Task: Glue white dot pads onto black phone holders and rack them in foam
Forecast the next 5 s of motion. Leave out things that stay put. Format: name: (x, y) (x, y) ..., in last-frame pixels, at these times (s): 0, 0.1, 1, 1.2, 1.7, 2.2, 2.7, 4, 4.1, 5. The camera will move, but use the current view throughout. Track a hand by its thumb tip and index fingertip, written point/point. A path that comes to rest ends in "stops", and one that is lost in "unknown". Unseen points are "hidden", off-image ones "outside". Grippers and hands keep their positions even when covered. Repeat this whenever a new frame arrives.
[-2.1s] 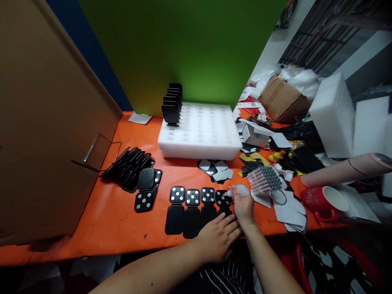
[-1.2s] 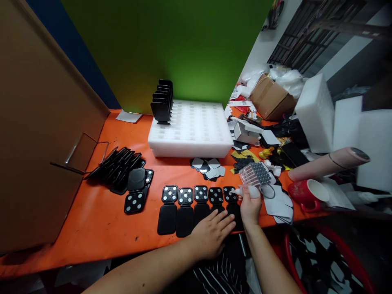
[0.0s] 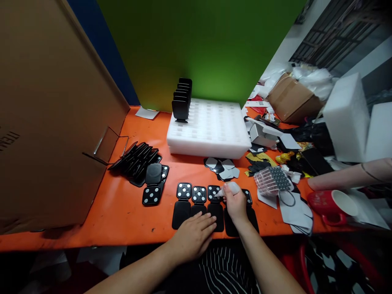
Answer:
small white glue bottle: (230, 189) (231, 189) (195, 169) (190, 163) stops
black square pad: hidden hidden hidden hidden hidden (210, 164) (246, 187) (244, 196) stops
left hand: (212, 238)/(219, 226) (211, 236)/(219, 226) (209, 236)/(219, 226) (209, 236)/(219, 225) (209, 237)/(218, 226) (211, 236)/(220, 226) (251, 254)/(255, 230) unknown
right hand: (226, 185)/(225, 186) (226, 185)/(225, 186) (197, 165)/(195, 167) (190, 159)/(187, 162) (206, 166)/(210, 163) (214, 169)/(213, 166) (250, 184)/(247, 185) (247, 195)/(253, 201) (246, 194)/(250, 198) (229, 171)/(227, 163)

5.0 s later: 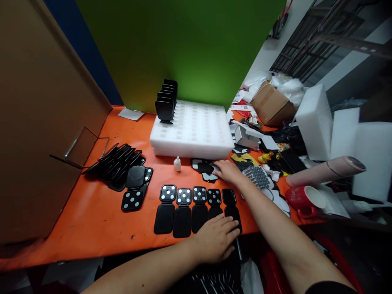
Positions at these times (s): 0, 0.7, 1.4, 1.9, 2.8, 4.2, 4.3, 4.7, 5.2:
black square pad: (208, 168) (214, 196) stops
black square pad: hidden hidden hidden hidden (214, 174) (198, 194) stops
left hand: (235, 249)/(241, 230) (218, 242)/(222, 223) unknown
right hand: (214, 172)/(213, 164) (220, 192)/(219, 198) (218, 191)/(220, 196) (213, 178)/(216, 180) (216, 179)/(215, 169) (203, 193)/(208, 198) (202, 192)/(208, 198) (204, 181)/(209, 182) (205, 176)/(210, 179)

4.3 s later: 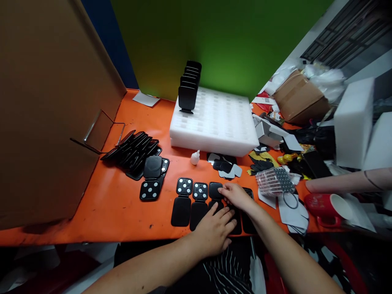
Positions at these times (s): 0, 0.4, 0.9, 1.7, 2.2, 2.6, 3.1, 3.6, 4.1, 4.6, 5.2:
black square pad: hidden (225, 167) (224, 173) (199, 192) stops
black square pad: hidden hidden hidden (217, 166) (217, 166) (217, 166) (217, 166) (217, 166) (217, 165) (190, 184) (183, 187)
left hand: (236, 242)/(239, 222) (236, 243)/(239, 222) (217, 237)/(222, 225) (205, 232)/(210, 219) (204, 231)/(209, 219) (204, 232)/(209, 219) (204, 232)/(210, 219) (204, 232)/(209, 219) (188, 229)/(196, 219) (187, 224)/(190, 207) (187, 224)/(189, 207)
right hand: (219, 189)/(225, 195) (222, 178)/(226, 179) (225, 173)/(229, 177) (204, 189)/(208, 195) (201, 188)/(209, 193) (217, 172)/(216, 165) (210, 192)/(202, 185) (198, 204)/(193, 195) (218, 169)/(219, 163) (192, 179)/(190, 180) (186, 180)/(183, 183)

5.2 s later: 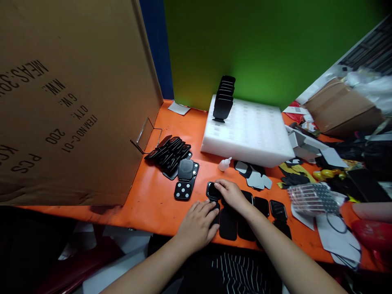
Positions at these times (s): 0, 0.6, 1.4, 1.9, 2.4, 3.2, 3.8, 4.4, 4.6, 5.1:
black phone holder: (212, 205) (212, 205) (212, 205) (212, 205) (201, 211) (190, 182) (222, 109) (225, 116) stops
black phone holder: (228, 216) (228, 216) (228, 216) (228, 216) (244, 196) (230, 107) (225, 107) stops
black phone holder: (246, 216) (246, 216) (246, 216) (246, 216) (246, 216) (246, 216) (246, 216) (246, 216) (246, 216) (243, 195)
black square pad: (246, 198) (246, 198) (246, 198) (246, 198) (246, 198) (246, 198) (246, 198) (246, 198) (246, 198) (256, 188)
black square pad: (228, 197) (228, 197) (228, 197) (228, 197) (233, 197) (223, 119) hidden hidden hidden hidden
black square pad: (213, 190) (214, 190) (214, 191) (214, 191) (210, 185) (202, 174) (217, 121) hidden hidden hidden
left hand: (219, 226)/(220, 210) (219, 226)/(220, 211) (219, 225)/(220, 210) (216, 238)/(221, 213) (190, 230)/(204, 219) (183, 188)/(185, 178) (223, 98)/(231, 93) (230, 123)/(233, 117) (248, 218)/(243, 189) (237, 206)/(231, 198)
right hand: (217, 184)/(213, 187) (217, 185)/(212, 187) (229, 205)/(219, 195) (232, 216)/(228, 197) (261, 199)/(251, 193) (244, 98)/(237, 89) (235, 109)/(230, 100) (260, 210)/(254, 196) (246, 199)/(247, 188) (265, 184)/(255, 187)

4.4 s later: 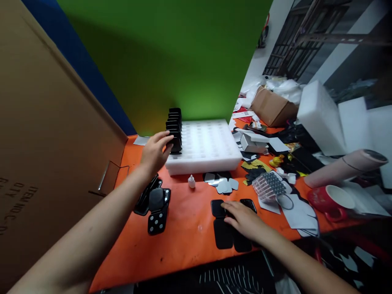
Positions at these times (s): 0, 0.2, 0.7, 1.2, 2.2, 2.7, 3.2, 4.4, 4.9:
black phone holder: (221, 224) (221, 224) (207, 208) (155, 147) (172, 150) stops
black phone holder: (239, 230) (239, 230) (239, 230) (239, 230) (226, 159) (186, 111) (184, 116) (184, 116) hidden
black phone holder: (252, 217) (252, 217) (252, 217) (252, 217) (252, 217) (252, 217) (252, 217) (190, 113) (183, 120)
black square pad: (232, 210) (232, 210) (232, 210) (232, 210) (215, 163) hidden hidden hidden hidden
black square pad: (218, 208) (218, 208) (216, 197) (165, 154) hidden hidden hidden hidden hidden
black phone holder with white dots: (156, 212) (156, 212) (156, 212) (156, 212) (155, 208) (157, 209) (160, 211) (173, 213) (172, 213)
left hand: (175, 150)/(177, 144) (215, 228)/(208, 201) (202, 221)/(200, 213) (148, 146)/(152, 143) (160, 216)/(158, 204) unknown
right hand: (226, 215)/(221, 204) (215, 209)/(216, 197) (215, 192)/(212, 197) (237, 243)/(232, 217) (236, 155)/(233, 152) (186, 106)/(185, 107) (189, 113)/(189, 110) (194, 109)/(190, 107) (184, 116)/(182, 115)

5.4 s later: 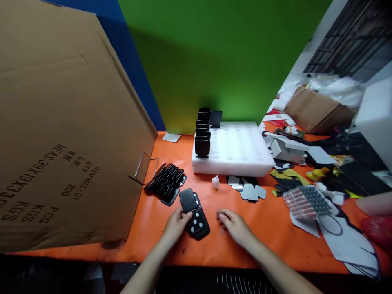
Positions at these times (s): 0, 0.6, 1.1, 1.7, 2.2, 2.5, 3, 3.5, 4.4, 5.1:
black phone holder with white dots: (192, 211) (201, 221) (206, 221) (202, 228) stops
black phone holder with white dots: hidden hidden (228, 239) (228, 226) (226, 230) (226, 230) (226, 230) (226, 230) (226, 230) hidden
black phone holder with white dots: hidden (215, 225) (240, 232) (245, 232) (244, 227) stops
bunch of black phone holders: (165, 182) (165, 182) (165, 182) (165, 182) (169, 183) (170, 183) (176, 188) (176, 196) (194, 221) (221, 233)
left hand: (192, 213)/(190, 211) (205, 226)/(202, 220) (216, 240)/(215, 217) (240, 255)/(237, 227) (163, 172)/(159, 170) (166, 179)/(158, 174) (168, 180)/(167, 179) (172, 193)/(172, 188) (190, 217)/(193, 217) (218, 227)/(220, 229)
right hand: (222, 213)/(217, 215) (219, 224)/(224, 229) (244, 230)/(245, 234) (249, 233)/(253, 233) (220, 223)/(219, 222) (179, 190)/(180, 192) (178, 188)/(177, 185) (186, 191)/(182, 194) (209, 212)/(207, 215) (270, 228)/(274, 234)

